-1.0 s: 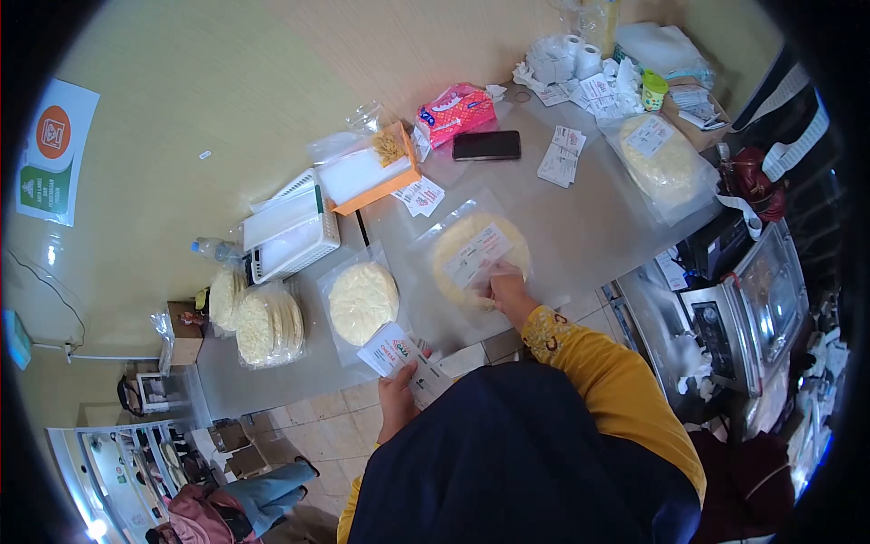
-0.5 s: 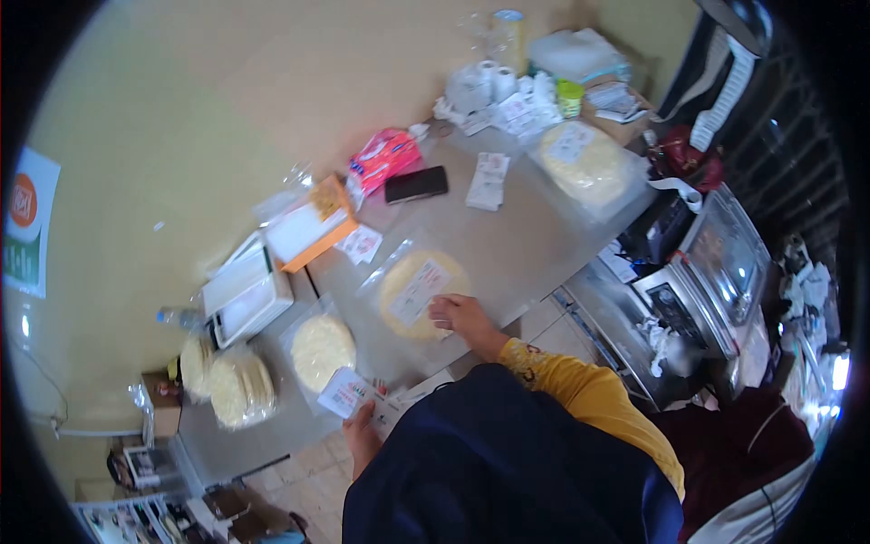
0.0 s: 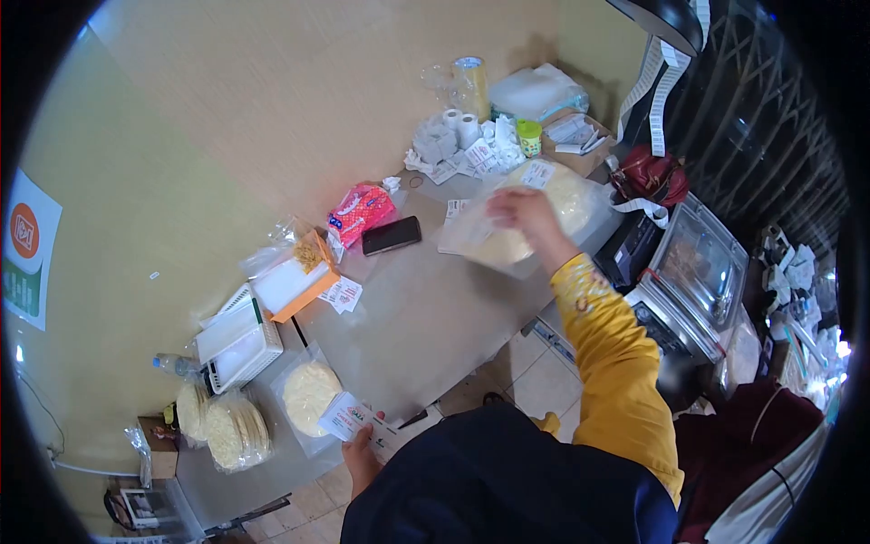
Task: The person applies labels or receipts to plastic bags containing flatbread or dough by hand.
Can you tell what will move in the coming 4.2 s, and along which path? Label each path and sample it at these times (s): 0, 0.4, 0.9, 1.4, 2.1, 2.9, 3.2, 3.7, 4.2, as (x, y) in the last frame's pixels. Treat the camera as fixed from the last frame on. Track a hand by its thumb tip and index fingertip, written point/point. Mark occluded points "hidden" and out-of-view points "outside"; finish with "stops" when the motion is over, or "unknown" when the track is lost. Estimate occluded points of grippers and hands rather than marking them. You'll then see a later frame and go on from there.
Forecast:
bagged flatbread with label: (493, 231) (536, 191) (544, 192) stops
stack of white printed labels: (355, 422) (358, 409) (345, 413) (294, 491) outside outside (314, 543) (305, 531) (286, 541)
left hand: (370, 428)/(362, 410) (370, 415)/(364, 396) (366, 428)/(362, 404) (294, 494)/(291, 466) outside outside outside/(301, 529) (287, 538)/(286, 518) outside/(272, 524)
right hand: (503, 196)/(496, 195) (561, 170)/(565, 157) outside/(414, 523) outside (280, 533)/(274, 530) (301, 541)/(298, 543) (314, 523)/(309, 525) (303, 500)/(298, 497) (293, 543)/(294, 540)

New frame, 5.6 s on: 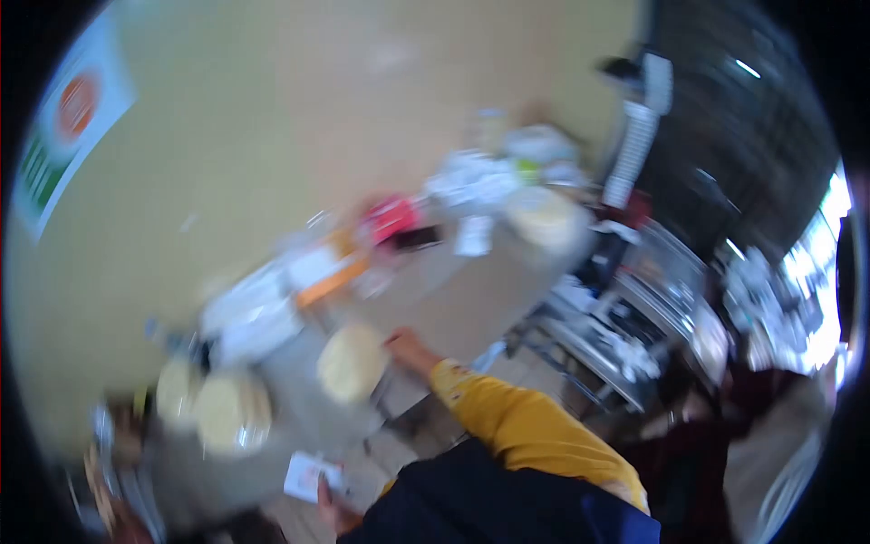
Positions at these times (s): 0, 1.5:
stack of white printed labels: (314, 479) (367, 420)
flatbread in clear plastic bag: (352, 362) (399, 346)
left hand: (320, 482)/(324, 465) (374, 421)/(374, 412)
right hand: (383, 344)/(386, 345) (391, 419)/(390, 412)

